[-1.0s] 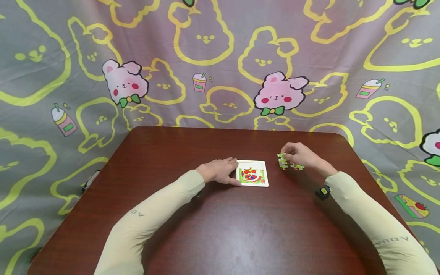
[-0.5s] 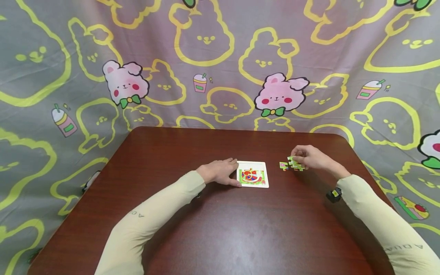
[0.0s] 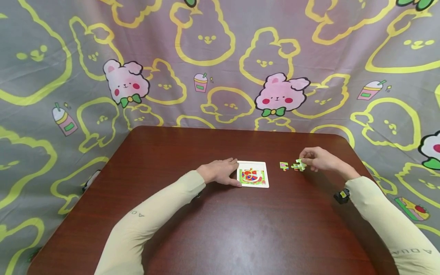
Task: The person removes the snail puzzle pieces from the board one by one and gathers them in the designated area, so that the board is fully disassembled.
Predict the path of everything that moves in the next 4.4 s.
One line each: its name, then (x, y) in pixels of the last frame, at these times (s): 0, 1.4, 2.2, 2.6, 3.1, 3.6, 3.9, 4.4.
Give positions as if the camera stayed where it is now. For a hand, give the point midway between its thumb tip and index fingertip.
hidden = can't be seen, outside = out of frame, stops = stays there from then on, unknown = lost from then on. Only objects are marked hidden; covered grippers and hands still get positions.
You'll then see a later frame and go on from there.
light green corner puzzle piece: (301, 163) (311, 167) stops
right hand: (301, 162) (311, 166) (312, 165) (305, 160) (291, 159) (277, 162) (269, 162) (258, 164)

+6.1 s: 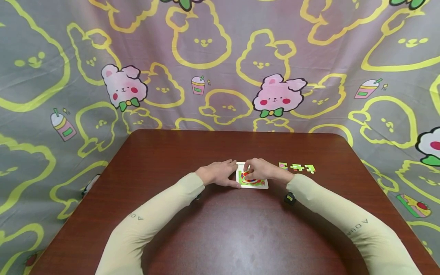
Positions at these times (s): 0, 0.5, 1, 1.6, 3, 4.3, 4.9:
green and red edge puzzle piece: (244, 175) (244, 175) (244, 174) (244, 174) (254, 169) (284, 174) (285, 176)
right hand: (245, 176) (245, 175) (245, 174) (244, 174) (256, 172) (288, 176) (290, 178)

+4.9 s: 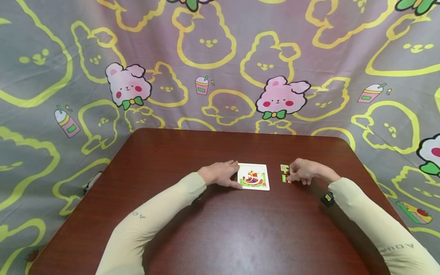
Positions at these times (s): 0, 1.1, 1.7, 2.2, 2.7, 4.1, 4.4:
right hand: (292, 180) (281, 175) (267, 171) (258, 173) (255, 177) stops

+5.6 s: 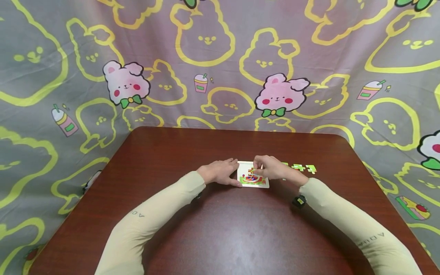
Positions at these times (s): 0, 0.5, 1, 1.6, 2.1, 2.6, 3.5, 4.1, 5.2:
multicolored center puzzle piece: (253, 173) (262, 169) (276, 167) (292, 171) (302, 176) (302, 179) stops
right hand: (256, 172) (265, 168) (279, 167) (294, 168) (304, 174) (305, 177) (302, 172) (286, 168) (263, 175)

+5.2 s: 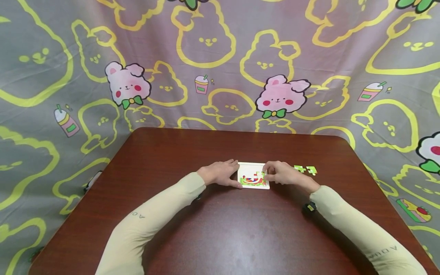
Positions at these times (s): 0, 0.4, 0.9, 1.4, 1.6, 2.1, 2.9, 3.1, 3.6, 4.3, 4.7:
white and green edge puzzle piece: (261, 175) (262, 175) (261, 175) (261, 175) (261, 175) (261, 175) (273, 171) (276, 170) (287, 171) (303, 177) (312, 179)
right hand: (264, 176) (263, 177) (263, 176) (262, 177) (262, 178) (263, 178) (274, 172) (279, 172) (291, 173) (306, 178) (313, 180)

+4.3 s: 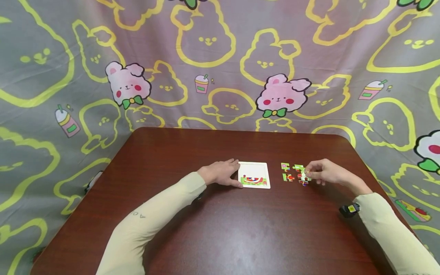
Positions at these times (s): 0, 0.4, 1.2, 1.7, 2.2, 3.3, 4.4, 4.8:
white and green edge puzzle piece: (303, 176) (312, 178) (317, 180) stops
right hand: (307, 177) (314, 179) (320, 179) (318, 180) (319, 181) (293, 172) (265, 174) (256, 178)

